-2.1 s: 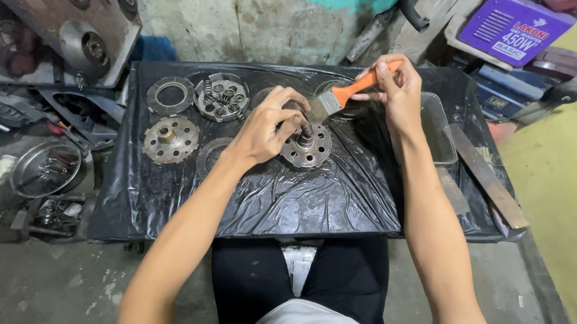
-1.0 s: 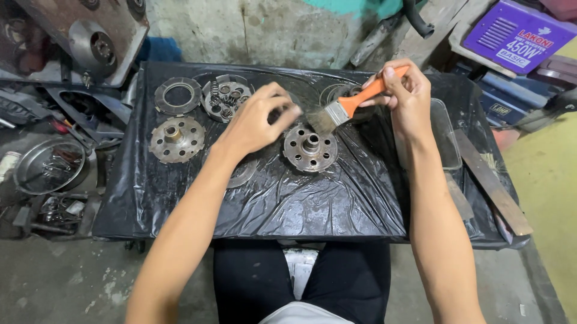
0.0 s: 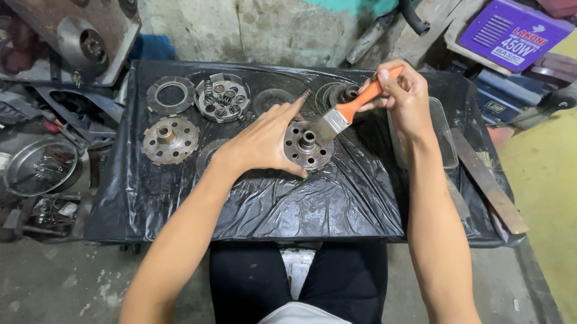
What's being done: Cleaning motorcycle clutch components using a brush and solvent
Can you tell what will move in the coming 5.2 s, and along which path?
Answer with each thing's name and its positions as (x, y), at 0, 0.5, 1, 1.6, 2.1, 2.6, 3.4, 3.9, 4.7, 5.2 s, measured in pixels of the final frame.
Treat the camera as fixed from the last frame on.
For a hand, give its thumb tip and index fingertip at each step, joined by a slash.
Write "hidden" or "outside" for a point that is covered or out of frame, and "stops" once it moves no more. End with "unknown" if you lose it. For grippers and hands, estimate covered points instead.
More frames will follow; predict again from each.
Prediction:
small metal coil spring: (307, 94) (301, 102) (299, 103) (297, 108) (297, 111) (298, 112) (297, 113) (296, 114) (307, 109) (302, 105)
left hand: (307, 183)/(305, 92) (294, 110)/(300, 102) (286, 119)/(299, 103) (282, 117)/(295, 108) (286, 116)/(295, 110) (288, 116)/(295, 112) (289, 117)/(295, 115) (289, 117)/(296, 117) (298, 187)/(302, 113) (298, 180)/(300, 109)
right hand: (379, 71)/(378, 78) (381, 70)/(380, 74) (385, 67)/(384, 72) (385, 67)/(387, 74) (386, 65)/(379, 71) (386, 65)/(379, 72) (394, 61)/(385, 68) (398, 60)/(387, 67) (393, 61)/(382, 68) (392, 62)/(381, 71)

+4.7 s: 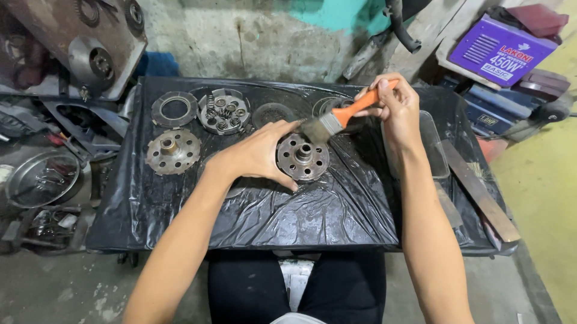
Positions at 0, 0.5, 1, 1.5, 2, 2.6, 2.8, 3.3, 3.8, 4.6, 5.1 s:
orange-handled paintbrush: (347, 112) (347, 116) (346, 118) (345, 112) (332, 111) (331, 96) (331, 96) (315, 115) stops
small metal coil spring: (303, 121) (298, 118) (298, 121) (299, 117) (283, 116) (269, 78) (270, 77) (270, 79) (275, 94) stops
left hand: (295, 196)/(299, 126) (295, 190)/(297, 122) (303, 150)/(295, 125) (287, 133)/(293, 121) (276, 112)/(283, 124) (256, 95)/(269, 81) (257, 97)/(269, 82) (262, 102)/(269, 81) (263, 98)/(274, 95) stops
right hand: (382, 78)/(373, 84) (381, 79)/(372, 87) (381, 80)/(372, 89) (380, 79)/(371, 86) (367, 85)/(359, 89) (367, 82)/(360, 83) (368, 81)/(362, 82) (345, 92)/(339, 96) stops

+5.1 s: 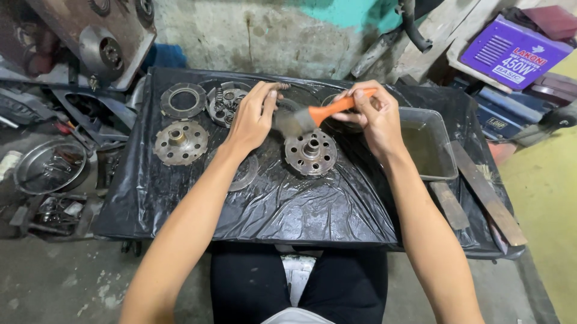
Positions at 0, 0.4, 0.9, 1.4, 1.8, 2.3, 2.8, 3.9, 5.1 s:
orange-handled paintbrush: (325, 112) (325, 116) (330, 109) (334, 105) (336, 107) (335, 108) (335, 112) (323, 112) (343, 140)
right hand: (357, 89)/(350, 93) (356, 91)/(350, 96) (363, 86)/(357, 90) (368, 83)/(361, 87) (368, 84)/(362, 90) (368, 85)/(362, 90) (366, 88)/(360, 93) (355, 91)/(348, 94) (372, 105)/(366, 112)

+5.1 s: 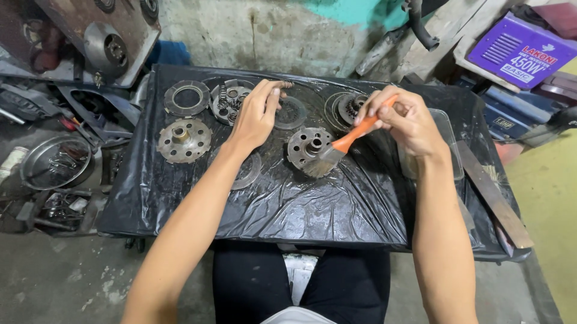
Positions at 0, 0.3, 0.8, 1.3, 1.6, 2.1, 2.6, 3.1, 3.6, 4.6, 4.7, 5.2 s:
orange-handled paintbrush: (348, 140) (356, 132) (358, 111) (354, 113) (354, 112) (350, 112) (350, 112) (356, 115) stops
small metal coil spring: (288, 85) (293, 88) (314, 101) (310, 97) (311, 97) (308, 96) (312, 98) (301, 97) (317, 110) (302, 104) stops
left hand: (275, 90)/(286, 87) (292, 96)/(296, 88) (312, 188)/(312, 103) (310, 189)/(307, 100) (308, 188)/(305, 101) (311, 184)/(303, 102) (311, 182)/(307, 103) (291, 118)/(301, 99) (308, 186)/(312, 112) (293, 106)/(297, 106) stops
right hand: (378, 105)/(371, 112) (387, 98)/(381, 105) (397, 76)/(389, 84) (393, 78)/(384, 88) (392, 78)/(384, 87) (388, 80)/(381, 88) (387, 81)/(379, 89) (394, 79)/(386, 88) stops

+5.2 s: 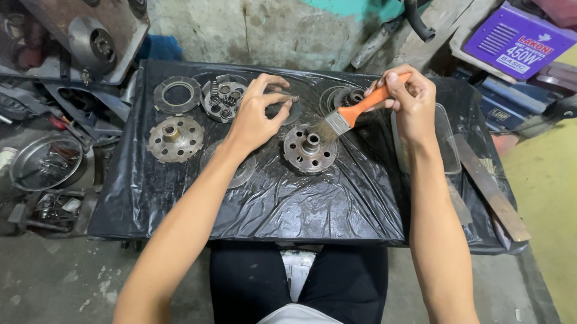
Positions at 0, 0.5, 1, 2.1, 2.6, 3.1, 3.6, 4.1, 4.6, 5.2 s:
orange-handled paintbrush: (354, 111) (354, 112) (354, 111) (355, 109) (357, 106) (351, 107) (354, 107) (374, 92) (403, 82) (406, 84)
silver perforated clutch hub plate: (310, 148) (310, 148) (310, 148) (310, 148) (310, 148) (310, 148) (310, 148) (310, 148) (311, 148) (265, 101)
small metal coil spring: (293, 98) (283, 107) stops
left hand: (290, 104)/(291, 102) (283, 115)/(282, 112) (281, 96)/(289, 93) (282, 94)/(286, 89) (282, 97)/(286, 96) (275, 99)/(283, 98) (277, 102)/(282, 101) (311, 139)/(310, 109) (314, 180)/(324, 107) (281, 137)/(262, 59)
right hand: (391, 72)/(382, 83) (391, 71)/(382, 83) (390, 72)/(382, 83) (389, 71)/(382, 84) (391, 73)/(387, 81) (386, 72)/(379, 82) (391, 69)/(383, 80) (419, 61)/(413, 68) (464, 58)/(450, 70) (461, 59)/(447, 67)

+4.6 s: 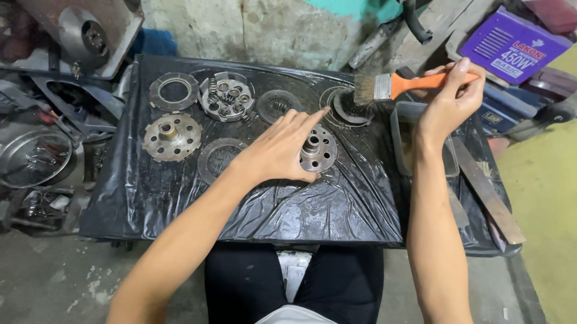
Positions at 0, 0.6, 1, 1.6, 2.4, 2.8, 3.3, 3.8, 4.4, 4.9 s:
orange-handled paintbrush: (406, 85) (409, 86) (407, 87) (416, 95) (426, 104) (395, 69) (414, 105) (382, 125) (385, 130) (384, 131)
silver perforated clutch hub plate: (312, 148) (267, 100) (247, 105) (235, 153) stops
dark clutch gear with plate: (352, 105) (352, 105) (352, 105) (352, 105) (353, 107) (365, 97) (325, 126) (307, 149) (308, 151) (304, 153)
left hand: (314, 181)/(325, 107) (282, 137)/(265, 57) (262, 135)/(244, 69) (248, 181)/(236, 116) (249, 184)/(237, 123) (250, 183)/(237, 123) (250, 184)/(237, 127) stops
right hand: (468, 62)/(453, 74) (465, 62)/(450, 70) (461, 63)/(450, 71) (409, 44)/(402, 45) (352, 108)/(362, 94) (374, 92)/(380, 86) (325, 130)/(339, 108) (312, 156)/(315, 131) (317, 159)/(320, 134) (315, 159)/(315, 137)

